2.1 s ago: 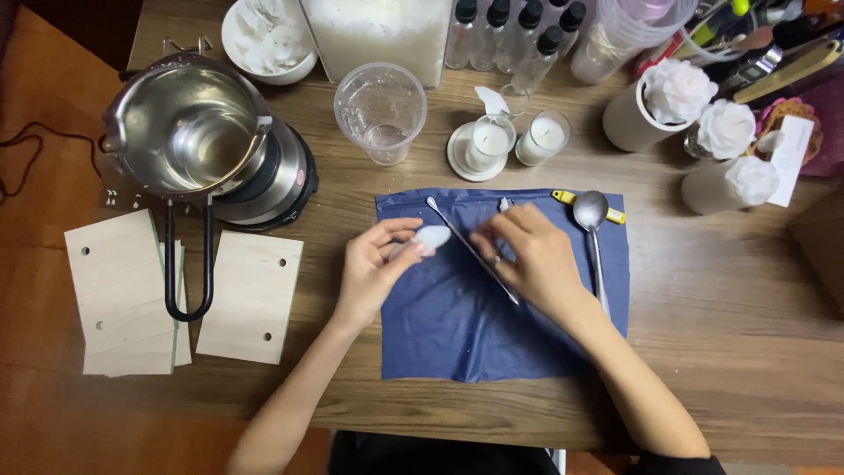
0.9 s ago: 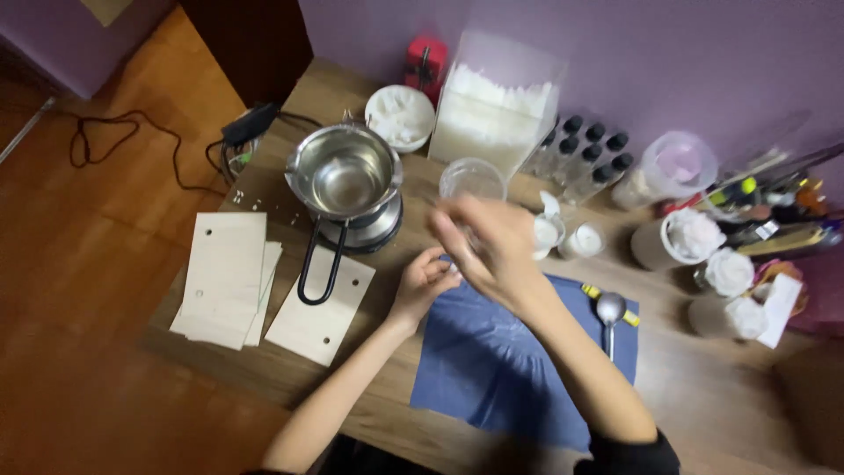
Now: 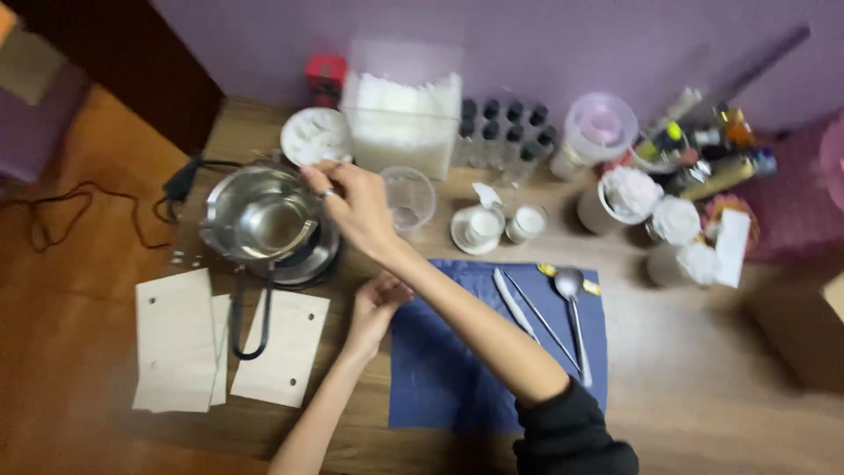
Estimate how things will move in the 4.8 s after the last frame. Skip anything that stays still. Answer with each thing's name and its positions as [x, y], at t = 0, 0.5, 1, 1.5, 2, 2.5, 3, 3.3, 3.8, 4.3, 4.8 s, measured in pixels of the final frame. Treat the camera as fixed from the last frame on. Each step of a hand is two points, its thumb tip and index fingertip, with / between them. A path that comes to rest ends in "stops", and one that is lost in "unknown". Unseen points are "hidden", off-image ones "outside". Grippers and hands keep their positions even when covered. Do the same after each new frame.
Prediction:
white wax petal piece: hidden hidden [422, 284] [433, 300] [435, 302] [433, 300] stops
thin metal spatula with tiny spoon tip: [301, 183] [314, 187] [451, 221] [502, 291] [500, 298] [497, 310] [494, 318] [489, 327] [488, 332] stops
left hand: [412, 289]/[409, 281] [417, 291]/[417, 275] [414, 292]/[415, 264] [427, 305]/[426, 267] [427, 305]/[428, 268] [429, 305]/[426, 268] [428, 306]/[424, 269] stops
right hand: [305, 169]/[312, 186] [313, 167]/[315, 191] [490, 203]/[476, 213] [535, 276]/[517, 289] [528, 291]/[512, 301] [519, 311]/[502, 315] [512, 327]/[498, 327] [501, 344]/[489, 338] [498, 351]/[487, 341] [498, 356]/[488, 344] [497, 359]/[486, 347]

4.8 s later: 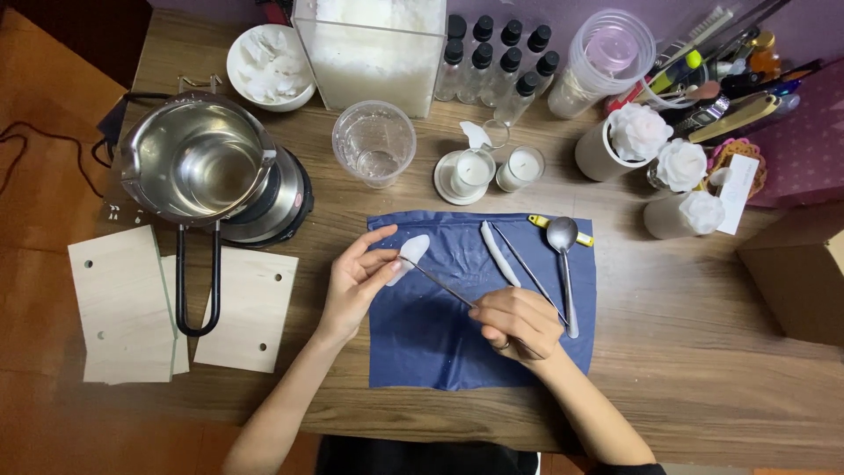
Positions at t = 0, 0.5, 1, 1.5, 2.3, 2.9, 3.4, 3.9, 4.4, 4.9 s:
white wax petal piece: [409, 257] [409, 257] [409, 259] [409, 260] [401, 251] [393, 241] [393, 242] [398, 244] stops
thin metal spatula with tiny spoon tip: [473, 306] [472, 306] [470, 307] [471, 307] [245, 126] [251, 133] [473, 175] [485, 239] [482, 254] [482, 269]
left hand: [401, 263]/[396, 226] [399, 263]/[395, 227] [401, 266]/[396, 228] [399, 266]/[395, 228] [400, 259]/[389, 222] [395, 256]/[383, 218] [389, 257]/[376, 215] [394, 259]/[383, 217] stops
right hand: [483, 333]/[471, 317] [484, 336]/[470, 318] [480, 335]/[469, 319] [483, 335]/[472, 320] [240, 95]/[244, 121] [259, 89]/[256, 118] [527, 145]/[500, 161] [537, 225]/[512, 234] [520, 248]/[497, 256] [513, 273]/[490, 273]

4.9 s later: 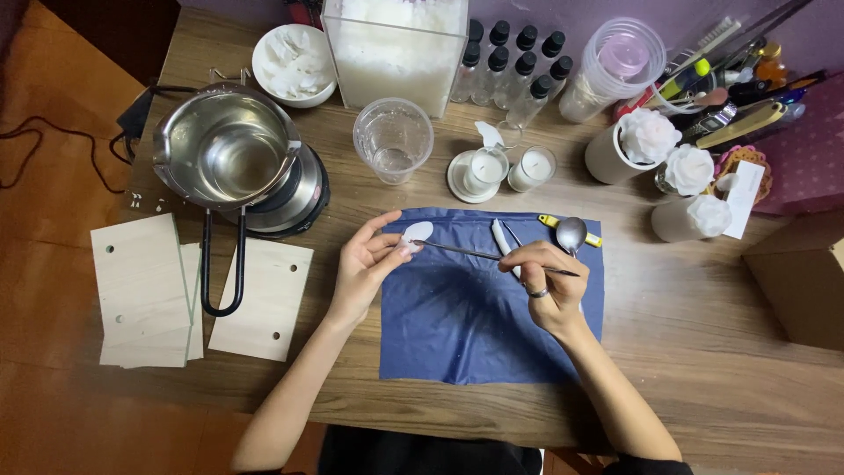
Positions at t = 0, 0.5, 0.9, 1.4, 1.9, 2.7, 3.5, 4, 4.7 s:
thin metal spatula with tiny spoon tip: [496, 259] [499, 265] [497, 266] [494, 269] [496, 273] [497, 276] [490, 276] [518, 262] [488, 271]
right hand: [527, 262]/[504, 264] [528, 276]/[504, 273] [525, 276]/[500, 272] [523, 281]/[500, 276] [525, 290]/[500, 282] [524, 293]/[502, 286] [518, 292]/[493, 284] [560, 284]/[531, 273] [519, 271]/[507, 273]

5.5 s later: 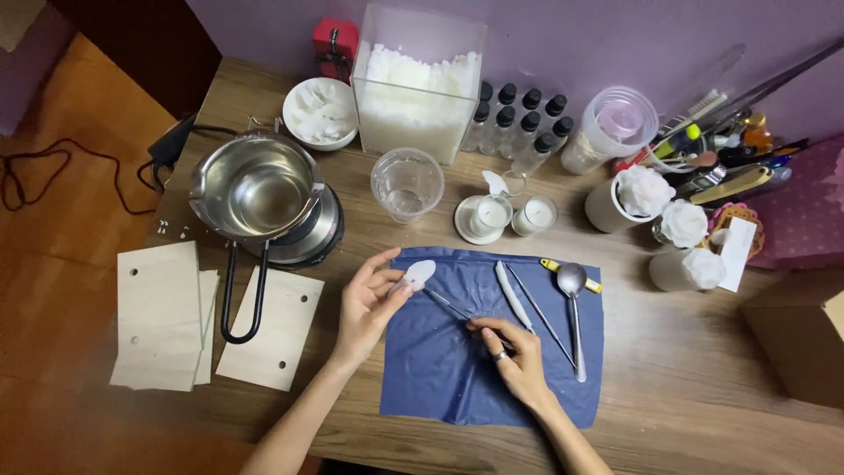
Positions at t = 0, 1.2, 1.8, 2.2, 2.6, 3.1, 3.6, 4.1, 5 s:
white wax petal piece: [415, 276] [416, 278] [423, 286] [424, 287] [424, 287] [425, 288] [426, 289] [426, 290] [423, 298]
left hand: [411, 288]/[400, 250] [407, 290]/[402, 252] [413, 298]/[409, 257] [415, 301]/[411, 259] [416, 300]/[412, 258] [417, 302]/[413, 257] [419, 302]/[414, 258] [419, 302]/[416, 260] [412, 295]/[415, 266]
right hand: [484, 331]/[471, 325] [454, 259]/[441, 251] [428, 288]/[430, 293] [427, 290]/[430, 295] [427, 290]/[432, 295] [426, 290]/[430, 296] [428, 291]/[431, 298] [428, 291]/[431, 298] [424, 290]/[425, 294]

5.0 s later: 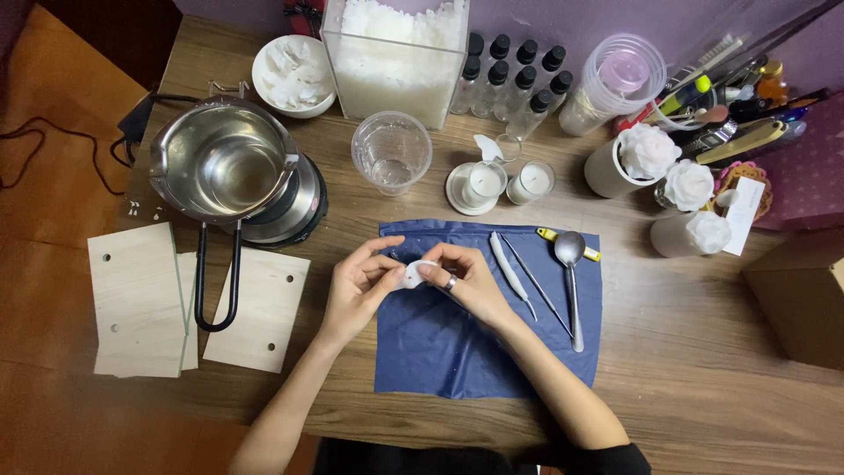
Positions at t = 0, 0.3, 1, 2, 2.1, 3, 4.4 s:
left hand: [402, 271]/[404, 240] [400, 270]/[404, 240] [400, 266]/[403, 237] [407, 271]/[402, 237] [401, 268]/[401, 238] [395, 261]/[396, 233] [401, 268]/[408, 266]

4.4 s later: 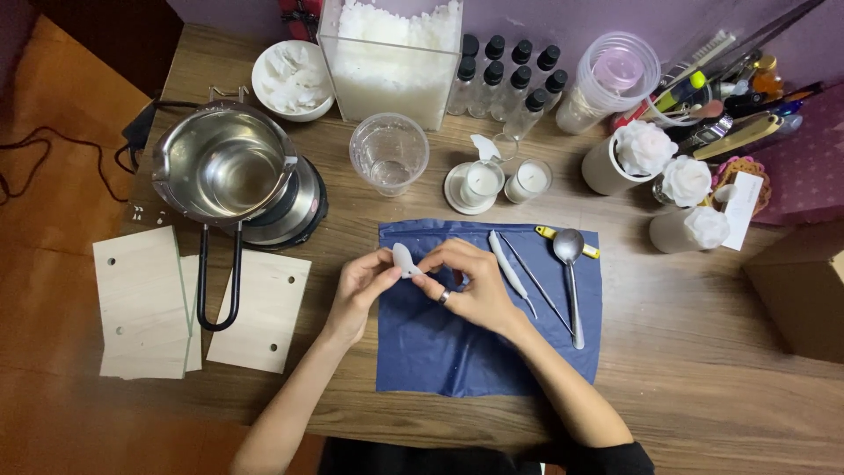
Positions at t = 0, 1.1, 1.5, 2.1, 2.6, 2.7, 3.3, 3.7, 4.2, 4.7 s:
white wax petal piece: [406, 263] [411, 273] [410, 275] [410, 271] [409, 270] [409, 270] [408, 275] [409, 276] [409, 276] [414, 283]
left hand: [400, 268]/[406, 265] [420, 292]/[413, 282] [421, 295]/[411, 288] [418, 289]/[410, 282] [418, 285]/[411, 280] [416, 285]/[409, 280] [407, 281]/[407, 274] [407, 282]/[407, 276] [408, 283]/[409, 277] [407, 292]/[407, 290]
right hand: [412, 275]/[416, 272] [416, 278]/[420, 275] [415, 279]/[418, 277] [415, 274]/[419, 273] [416, 274]/[419, 273] [415, 275]/[417, 273] [416, 283]/[417, 279] [416, 285]/[418, 281] [416, 285]/[419, 281] [420, 292]/[420, 288]

